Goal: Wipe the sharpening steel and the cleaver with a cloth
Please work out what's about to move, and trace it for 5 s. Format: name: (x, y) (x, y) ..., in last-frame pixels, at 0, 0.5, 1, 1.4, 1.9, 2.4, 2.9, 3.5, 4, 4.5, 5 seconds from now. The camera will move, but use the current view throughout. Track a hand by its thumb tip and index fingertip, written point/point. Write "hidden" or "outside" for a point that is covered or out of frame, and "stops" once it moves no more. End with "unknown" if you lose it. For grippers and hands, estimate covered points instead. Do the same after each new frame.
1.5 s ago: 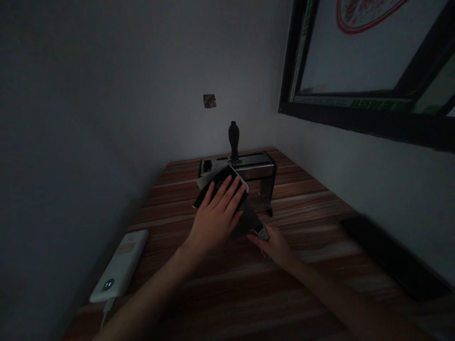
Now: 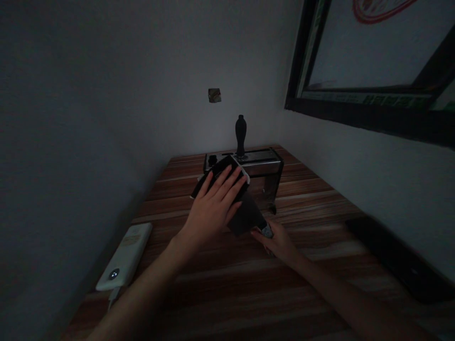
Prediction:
steel cleaver: (241, 211) (241, 212) (229, 183) (238, 195) (237, 195) (223, 179) (234, 208) (236, 204) (233, 196) (236, 196) (229, 189)
black cloth with pale edge: (221, 179) (215, 174) (241, 198) (246, 206) (253, 216) (234, 191) (204, 174) (227, 187) (250, 213) (256, 218) (245, 204)
left hand: (238, 201)/(247, 178) (235, 196)/(241, 172) (260, 231)/(267, 204) unknown
right hand: (251, 232)/(254, 231) (251, 232)/(254, 232) (254, 230)/(256, 230) (260, 230)/(258, 214) (259, 231)/(257, 213) (251, 231)/(255, 231) (250, 234)/(252, 232) (252, 232)/(254, 231) (257, 232)/(254, 215) (261, 230)/(258, 215) (254, 232)/(255, 229)

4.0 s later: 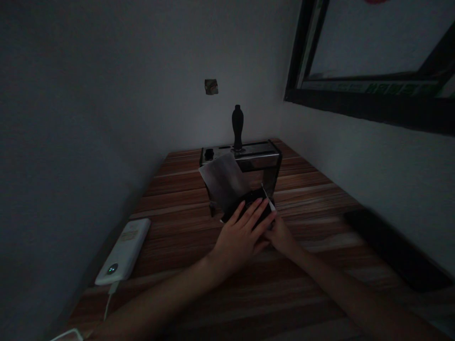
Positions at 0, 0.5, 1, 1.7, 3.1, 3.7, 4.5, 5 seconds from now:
steel cleaver: (231, 190) (234, 191) (227, 184) (233, 205) (233, 191) (227, 182) (232, 203) (238, 209)
black cloth with pale edge: (248, 207) (254, 212) (243, 198) hidden hidden (243, 198) (199, 168) (213, 175)
left hand: (268, 242)/(276, 213) (271, 250)/(284, 223) (265, 234)/(267, 200) unknown
right hand: (255, 226)/(252, 209) (259, 224)/(256, 209) (252, 225)/(253, 222) (248, 228)/(253, 228) (255, 223)/(256, 203) (252, 225)/(253, 221) (249, 228)/(252, 226) (249, 228)/(253, 227)

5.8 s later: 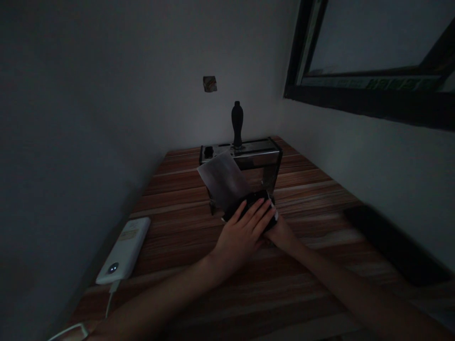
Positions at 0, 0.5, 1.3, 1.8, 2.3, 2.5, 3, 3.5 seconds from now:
steel cleaver: (230, 191) (230, 190) (237, 206) (239, 207) (225, 179) (229, 186) (232, 190) (225, 179)
black cloth with pale edge: (250, 208) (250, 209) (210, 168) (211, 168) (239, 194) (246, 202) (251, 208) (240, 195)
left hand: (265, 238)/(275, 210) (269, 245)/(277, 213) (231, 189)/(238, 166) (235, 192)/(240, 168) (260, 223)/(267, 197) (268, 238)/(274, 206) (271, 246)/(279, 214) (263, 229)/(269, 198)
right hand: (257, 225)/(255, 206) (256, 223)/(254, 204) (249, 226)/(253, 225) (249, 226)/(254, 226) (251, 224)/(256, 223) (254, 225)/(254, 215) (257, 224)/(256, 204) (251, 224)/(252, 220)

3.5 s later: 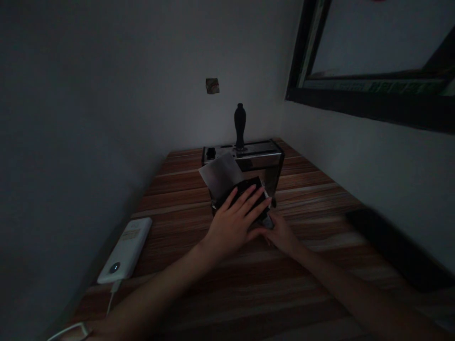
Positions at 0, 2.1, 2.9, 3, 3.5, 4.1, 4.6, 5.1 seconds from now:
steel cleaver: (227, 180) (230, 192) (218, 178) (214, 175) (235, 206) (225, 202) (241, 197) (283, 165)
black cloth with pale edge: (242, 196) (254, 211) (236, 188) (231, 183) (208, 167) (181, 154) (199, 164) (211, 170)
left hand: (265, 230)/(271, 200) (271, 237)/(281, 215) (254, 213)/(261, 187) (249, 206)/(256, 182) (223, 186)/(236, 162) (174, 162)/(178, 137) (193, 171)/(202, 153) (201, 178)/(213, 160)
right hand: (253, 226)/(254, 222) (260, 224)/(259, 205) (251, 226)/(254, 224) (250, 227)/(253, 225) (250, 229)/(253, 228) (251, 231)/(256, 231) (254, 226)/(259, 223) (298, 203)/(295, 184)

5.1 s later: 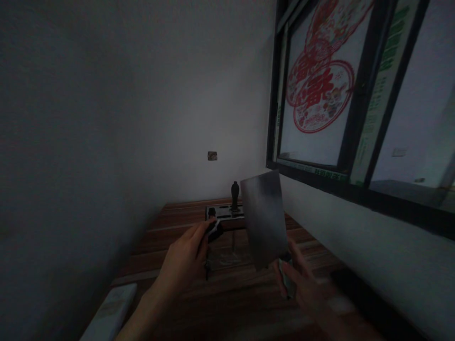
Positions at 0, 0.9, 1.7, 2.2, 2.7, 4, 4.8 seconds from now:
steel cleaver: (267, 225) (298, 174) (269, 161) (252, 164) (247, 174) (248, 209) (248, 225)
black cloth with pale edge: (214, 229) (241, 258) (251, 292) (269, 333) (275, 335) stops
left hand: (206, 236)/(216, 220) (232, 264)/(246, 250) (258, 301)/(271, 288) outside outside stops
right hand: (281, 259)/(278, 242) (313, 139)/(307, 147) (259, 140)/(270, 139) (257, 142)/(260, 143) (253, 151)/(255, 154) (249, 188)/(252, 189) (248, 201)/(250, 200)

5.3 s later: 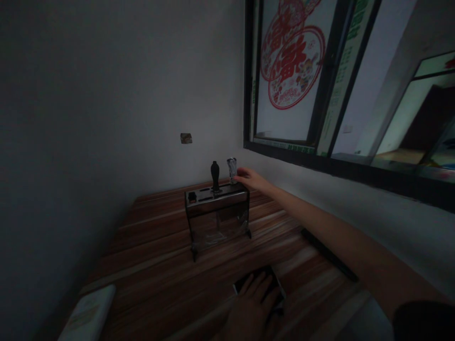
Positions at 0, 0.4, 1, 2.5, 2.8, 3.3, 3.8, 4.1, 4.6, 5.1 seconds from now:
steel cleaver: (230, 206) (231, 205) (231, 205) (231, 205) (231, 204) (232, 203) (254, 190) (266, 189) (272, 193) (271, 194)
black cloth with pale edge: (260, 288) (260, 287) (273, 256) (281, 247) stops
knife rack with sharpening steel: (218, 215) (218, 215) (218, 215) (219, 214) (219, 213) (221, 213) (248, 199) (260, 199) (267, 200) (266, 201)
left hand: (280, 322)/(283, 290) (274, 316)/(280, 293) (286, 273)/(291, 257) (194, 221)/(186, 205) (196, 221)/(191, 205) (199, 221)/(192, 204) (228, 209)/(219, 193) (243, 207)/(233, 191) (250, 208)/(240, 191) (250, 209)/(238, 191)
right hand: (234, 179)/(235, 177) (271, 201)/(268, 201) (278, 218)/(275, 223) (245, 208)/(240, 191) (246, 210)/(237, 193) (246, 209)/(238, 192) (268, 192)/(262, 183) (280, 193)/(275, 186) (286, 197)/(281, 191) (286, 198)/(281, 192)

